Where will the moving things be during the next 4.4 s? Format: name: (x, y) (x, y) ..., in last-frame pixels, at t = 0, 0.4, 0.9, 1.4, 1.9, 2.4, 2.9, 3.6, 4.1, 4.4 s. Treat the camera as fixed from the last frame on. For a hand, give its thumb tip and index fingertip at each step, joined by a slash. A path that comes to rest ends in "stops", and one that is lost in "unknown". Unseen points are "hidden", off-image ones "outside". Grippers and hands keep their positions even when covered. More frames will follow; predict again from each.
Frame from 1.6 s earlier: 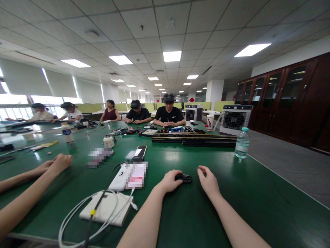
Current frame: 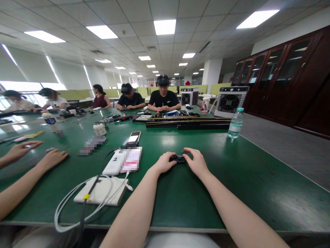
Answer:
right hand: (185, 155)/(183, 150) (183, 157)/(180, 153) (183, 157)/(180, 153) (181, 162)/(179, 159) stops

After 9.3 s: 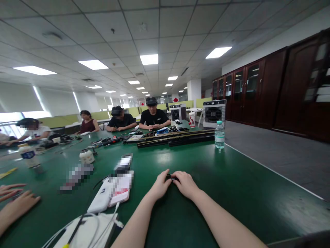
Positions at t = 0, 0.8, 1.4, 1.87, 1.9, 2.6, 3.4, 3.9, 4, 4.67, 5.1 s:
small silver metal part: hidden (175, 173) (182, 168) (187, 165) (187, 165) hidden hidden hidden hidden (173, 182) (174, 182)
left hand: (168, 180)/(170, 170) (167, 185)/(170, 175) stops
right hand: (175, 181)/(171, 179) (177, 175)/(174, 171) (183, 168)/(182, 166) (188, 166)/(187, 164) (188, 166)/(187, 164) (178, 172)/(176, 168) (175, 183)/(171, 181) stops

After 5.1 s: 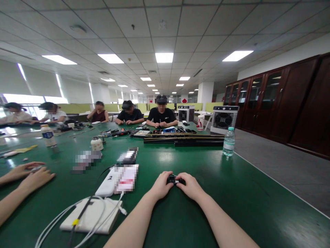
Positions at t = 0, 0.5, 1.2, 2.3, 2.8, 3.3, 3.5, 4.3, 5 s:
small silver metal part: (177, 181) (176, 181) (177, 181) (181, 172) (185, 169) hidden hidden hidden hidden
right hand: (178, 184)/(175, 181) (178, 184)/(175, 180) (178, 183)/(175, 181) (181, 172)/(181, 169) (185, 169)/(185, 169) (178, 177)/(176, 174) (177, 184)/(174, 180) stops

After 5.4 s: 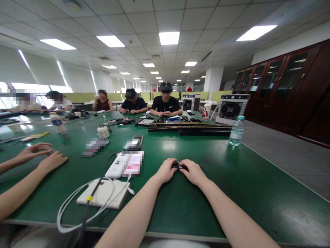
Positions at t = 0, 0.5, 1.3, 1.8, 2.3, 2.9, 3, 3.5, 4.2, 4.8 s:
small silver metal part: hidden hidden (181, 167) (181, 166) (181, 167) (185, 158) (187, 156) (191, 155) (186, 156) (180, 167)
left hand: (175, 168)/(178, 161) (175, 168)/(177, 160) (176, 168)/(177, 169) (177, 169)/(177, 159) (176, 169)/(178, 162) stops

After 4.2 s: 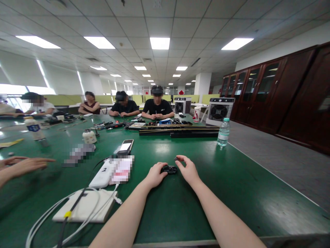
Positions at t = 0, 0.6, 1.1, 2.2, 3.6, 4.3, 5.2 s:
small silver metal part: (176, 159) (171, 171) hidden hidden (184, 158) hidden hidden
right hand: (177, 161)/(176, 158) (172, 173)/(169, 170) (173, 173)/(170, 168) (174, 166)/(172, 163) (184, 158)/(183, 159) (173, 167)/(170, 163) (171, 173)/(168, 169)

